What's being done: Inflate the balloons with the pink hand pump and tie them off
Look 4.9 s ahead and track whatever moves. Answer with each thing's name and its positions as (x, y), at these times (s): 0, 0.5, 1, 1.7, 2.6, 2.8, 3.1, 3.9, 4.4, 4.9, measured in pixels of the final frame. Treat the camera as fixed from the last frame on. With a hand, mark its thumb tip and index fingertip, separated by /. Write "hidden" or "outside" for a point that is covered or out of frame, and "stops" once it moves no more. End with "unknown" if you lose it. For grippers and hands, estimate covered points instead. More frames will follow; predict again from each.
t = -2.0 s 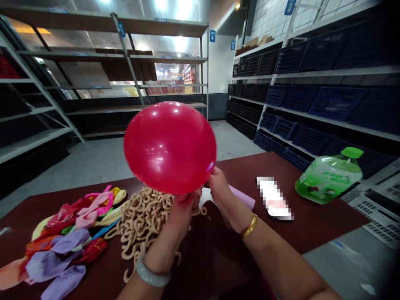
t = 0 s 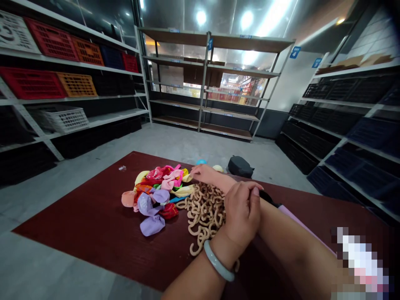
pale yellow balloon: hidden (223, 159) (245, 172) (231, 176) (231, 176) (234, 177) (240, 179) (234, 180) (243, 182) (235, 181)
pink hand pump: (286, 212) (286, 212) (286, 212) (273, 198) (267, 209) (267, 209) (266, 208) (268, 209) (265, 209) (265, 210)
left hand: (255, 191)/(262, 189) (238, 179)/(223, 169) (254, 183)/(256, 189) (238, 176)/(239, 171) (250, 178)/(241, 170) (253, 180)/(242, 171) (252, 180)/(248, 179) (246, 177)/(246, 179) (260, 185)/(261, 185) (254, 181)/(251, 180)

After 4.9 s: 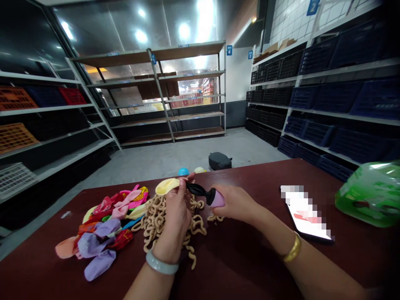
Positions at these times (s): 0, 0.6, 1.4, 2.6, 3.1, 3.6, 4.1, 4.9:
pale yellow balloon: (167, 186) (175, 189) (127, 181) (121, 181) (138, 181) (105, 190) (137, 186) (127, 182)
pink hand pump: (217, 199) (221, 197) (214, 191) (209, 197) (204, 198) (214, 196) (204, 199) (213, 196)
left hand: (184, 179)/(187, 178) (194, 183)/(197, 184) (149, 177)/(153, 180) (149, 179)/(154, 182) (163, 180)/(166, 184) (136, 181)/(142, 185) (168, 182)/(172, 186) (161, 182)/(166, 186)
right hand: (215, 209)/(214, 198) (217, 207)/(215, 195) (221, 198)/(217, 185) (212, 208)/(213, 194) (208, 208)/(210, 194) (217, 205)/(217, 193) (208, 209)/(210, 197) (213, 204)/(215, 192)

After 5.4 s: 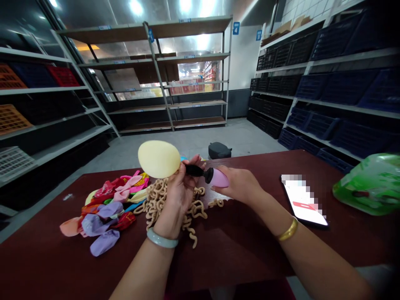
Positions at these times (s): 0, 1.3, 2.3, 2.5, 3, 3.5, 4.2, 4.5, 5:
pale yellow balloon: (159, 159) (126, 164) (148, 164) (111, 168) (138, 166) (125, 163) (143, 166) (143, 160) (118, 171)
pink hand pump: (219, 178) (208, 189) (209, 186) (212, 186) (213, 186) (212, 185) (212, 186) (210, 183) (217, 180)
left hand: (185, 163)/(188, 163) (157, 162)/(159, 168) (176, 166)/(176, 171) (151, 165)/(150, 169) (172, 167)/(173, 172) (161, 164)/(160, 168) (180, 168)/(182, 173) (176, 166)/(177, 171) (149, 165)/(148, 168)
right hand: (213, 187)/(218, 173) (207, 200)/(210, 187) (208, 197)/(213, 186) (212, 196)/(214, 185) (212, 197)/(216, 186) (210, 195)/(213, 183) (207, 193)/(214, 181) (207, 192)/(213, 178) (214, 188)/(219, 175)

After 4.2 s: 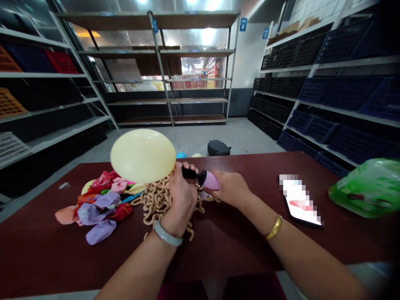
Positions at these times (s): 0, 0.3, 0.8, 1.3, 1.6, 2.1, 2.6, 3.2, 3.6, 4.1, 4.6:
pale yellow balloon: (143, 156) (143, 151) (117, 160) (144, 153) (84, 156) (131, 152) (112, 148) (126, 150) (131, 154) (73, 161) (141, 152)
pink hand pump: (211, 181) (209, 178) (217, 175) (209, 180) (211, 179) (213, 179) (210, 181) (213, 179) (209, 180) (218, 178) (213, 180)
left hand: (181, 161)/(182, 166) (177, 159)/(177, 163) (148, 157)/(148, 159) (180, 160)/(181, 164) (137, 152)/(142, 157) (173, 158)/(175, 163) (162, 155)/(162, 160) (174, 158)/(175, 163) (174, 158)/(175, 164) (129, 152)/(138, 158) (183, 161)/(185, 166)

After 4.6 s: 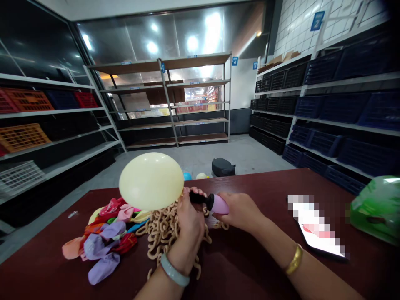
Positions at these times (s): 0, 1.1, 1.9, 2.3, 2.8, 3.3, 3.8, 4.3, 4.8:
pale yellow balloon: (151, 181) (133, 179) (88, 188) (133, 184) (134, 184) (95, 194) (146, 185) (139, 182) (140, 174)
pink hand pump: (219, 205) (220, 204) (220, 204) (220, 205) (215, 207) (222, 204) (217, 207) (214, 213) (240, 197)
left hand: (189, 187)/(191, 192) (177, 183)/(178, 188) (145, 180)/(145, 186) (176, 185)/(176, 189) (174, 184)/(177, 189) (151, 182)/(156, 187) (187, 187)/(189, 192) (176, 185)/(179, 188) (174, 182)/(175, 189)
right hand: (217, 214)/(221, 203) (216, 214)/(220, 202) (220, 215)/(221, 201) (218, 215)/(222, 204) (213, 218)/(216, 204) (219, 214)/(222, 201) (214, 216)/(210, 196) (214, 215)/(205, 198) (242, 202)/(235, 188)

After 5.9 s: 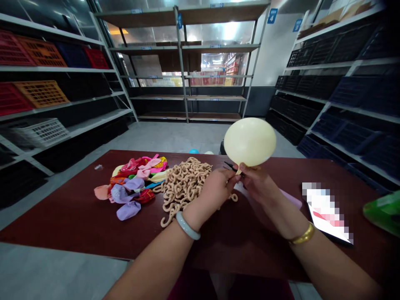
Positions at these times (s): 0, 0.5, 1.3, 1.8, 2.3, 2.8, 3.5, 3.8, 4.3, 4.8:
pale yellow balloon: (250, 142) (144, 135) (111, 147) (190, 132) (212, 140) (213, 135) (219, 139) (226, 142) (225, 145) (226, 148)
tan curved plastic hook: hidden hidden (179, 155) (202, 146) (215, 152) (207, 157) (209, 160) (217, 162) (220, 168) (225, 168)
left hand: (243, 177)/(239, 183) (159, 141)/(161, 150) (140, 149)/(146, 155) (195, 149)/(196, 156) (218, 161)/(217, 166) (216, 158)/(210, 162) (214, 159)/(210, 165) (220, 164)/(220, 169) (220, 168)/(224, 172) (226, 166)/(230, 171)
right hand: (239, 166)/(240, 163) (192, 171)/(191, 170) (181, 144)/(181, 147) (204, 141)/(204, 143) (215, 137)/(214, 141) (217, 154)/(215, 163) (224, 164)/(223, 167) (220, 174)/(218, 174) (225, 168)/(226, 167) (231, 164)/(228, 165)

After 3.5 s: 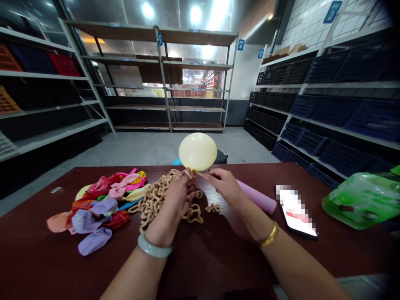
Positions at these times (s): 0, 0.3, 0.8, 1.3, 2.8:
pale yellow balloon: (198, 152) (206, 153) (205, 157) (206, 160) (204, 153)
tan curved plastic hook: (190, 173) (197, 175) (201, 180) (205, 179) (202, 181)
left hand: (195, 171)/(191, 178) (201, 176)/(201, 181) (201, 180)/(205, 184) (206, 178)/(210, 182) (204, 179)/(206, 186)
right hand: (204, 176)/(204, 179) (199, 187)/(197, 187) (205, 180)/(205, 179) (211, 175)/(209, 176) (209, 181)/(207, 181)

